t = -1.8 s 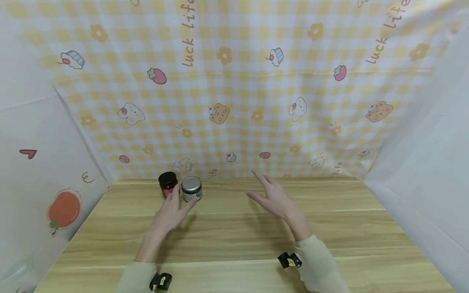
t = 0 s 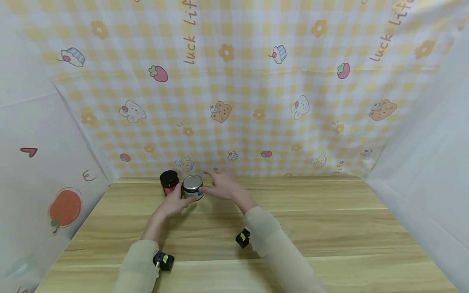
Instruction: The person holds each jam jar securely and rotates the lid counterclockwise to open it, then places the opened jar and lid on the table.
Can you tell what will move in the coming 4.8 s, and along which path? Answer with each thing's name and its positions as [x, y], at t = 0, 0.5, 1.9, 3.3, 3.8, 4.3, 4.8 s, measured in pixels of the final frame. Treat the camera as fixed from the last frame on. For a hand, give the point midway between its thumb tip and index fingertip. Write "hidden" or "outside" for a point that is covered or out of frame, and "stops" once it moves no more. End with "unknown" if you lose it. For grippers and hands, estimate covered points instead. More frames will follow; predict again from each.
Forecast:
glass jar of dark jam with white and purple label: [193, 190] [193, 190] [195, 192] [199, 188] [207, 189] [215, 191] [223, 193]
silver metal jar lid: [193, 182] [193, 182] [194, 183] [199, 180] [207, 181] [215, 182] [224, 185]
left hand: [187, 190] [187, 189] [192, 190] [198, 187] [206, 188] [214, 188] [223, 192]
right hand: [197, 180] [190, 180] [187, 186] [191, 182] [199, 183] [207, 182] [216, 186]

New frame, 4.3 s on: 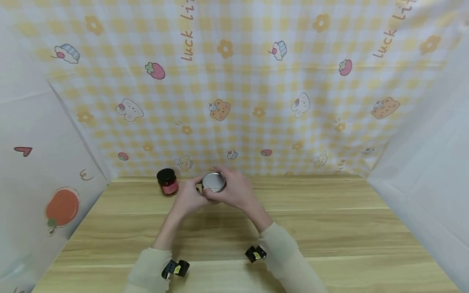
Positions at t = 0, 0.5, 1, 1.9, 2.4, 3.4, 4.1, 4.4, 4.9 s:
glass jar of dark jam with white and purple label: [213, 190] [222, 193] [231, 195] [251, 200] [253, 204] [252, 212] [250, 224] [250, 228] [248, 233]
silver metal jar lid: [214, 181] [223, 185] [232, 187] [253, 192] [255, 197] [253, 205] [252, 216] [251, 217] [249, 220]
left hand: [213, 188] [221, 192] [232, 195] [252, 202] [256, 206] [255, 217] [250, 234] [249, 235] [246, 239]
right hand: [206, 182] [215, 186] [225, 188] [244, 193] [248, 197] [245, 207] [242, 218] [241, 220] [240, 224]

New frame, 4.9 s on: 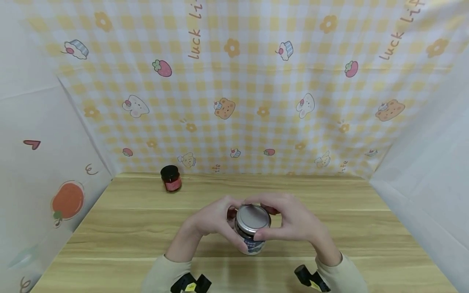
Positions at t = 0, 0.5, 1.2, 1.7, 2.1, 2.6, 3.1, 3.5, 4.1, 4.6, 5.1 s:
glass jar of dark jam with white and purple label: [251, 231] [253, 220] [253, 211] [256, 220] [255, 225] [252, 219] [250, 210] [250, 212] [250, 214] [251, 218] [252, 226]
silver metal jar lid: [253, 218] [256, 210] [259, 205] [259, 211] [257, 215] [256, 210] [256, 205] [256, 207] [256, 209] [257, 212] [257, 217]
left hand: [249, 237] [255, 226] [258, 216] [257, 228] [255, 232] [255, 226] [253, 214] [252, 214] [253, 218] [254, 228] [252, 234]
right hand: [244, 221] [252, 204] [250, 206] [252, 213] [249, 217] [253, 204] [249, 205] [248, 208] [249, 212] [249, 215] [250, 220]

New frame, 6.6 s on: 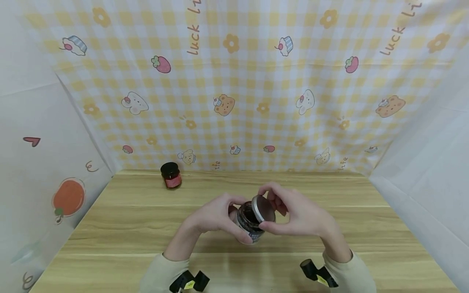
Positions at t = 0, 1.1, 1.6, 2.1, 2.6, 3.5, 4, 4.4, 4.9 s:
glass jar of dark jam with white and purple label: [251, 221] [252, 210] [254, 206] [262, 204] [267, 201] [275, 197] [278, 196] [279, 196] [282, 193]
silver metal jar lid: [264, 210] [274, 188] [281, 182] [293, 178] [301, 175] [308, 173] [310, 178] [314, 183] [315, 187]
left hand: [252, 229] [255, 216] [257, 210] [266, 209] [270, 205] [279, 198] [280, 196] [281, 196] [284, 195]
right hand: [257, 213] [270, 191] [277, 185] [289, 176] [298, 173] [307, 174] [308, 179] [314, 183] [314, 188]

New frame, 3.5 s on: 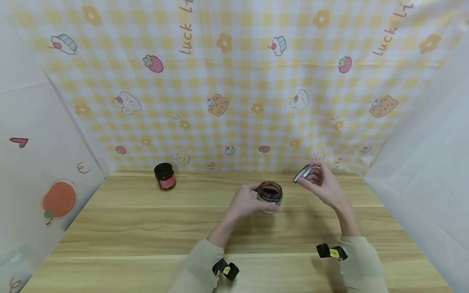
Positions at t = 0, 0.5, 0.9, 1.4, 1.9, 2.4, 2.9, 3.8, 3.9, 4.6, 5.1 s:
glass jar of dark jam with white and purple label: [269, 198] [272, 196] [274, 196] [277, 194] [280, 195] [285, 196] [290, 196] [301, 194] [302, 194] [306, 190] [309, 188]
silver metal jar lid: [303, 173] [305, 178] [309, 183] [310, 187] [313, 189] [314, 191] [317, 193] [325, 193] [326, 193] [329, 190] [330, 189]
left hand: [273, 198] [275, 196] [276, 196] [279, 195] [282, 197] [287, 198] [292, 197] [303, 198] [303, 198] [303, 194] [307, 192]
right hand: [301, 174] [303, 179] [308, 183] [309, 188] [311, 190] [313, 193] [318, 194] [328, 197] [329, 197] [332, 196] [332, 193]

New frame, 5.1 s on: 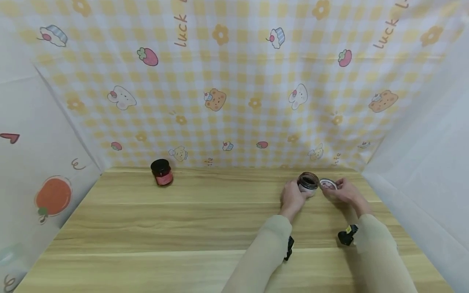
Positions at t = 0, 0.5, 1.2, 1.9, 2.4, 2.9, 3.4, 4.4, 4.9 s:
left hand: [305, 189] [300, 187] [299, 186] [298, 192] [298, 193] [299, 195] [295, 190] [273, 185] [260, 181]
right hand: [331, 189] [331, 188] [333, 188] [336, 190] [337, 188] [335, 179] [332, 173] [302, 168] [289, 169]

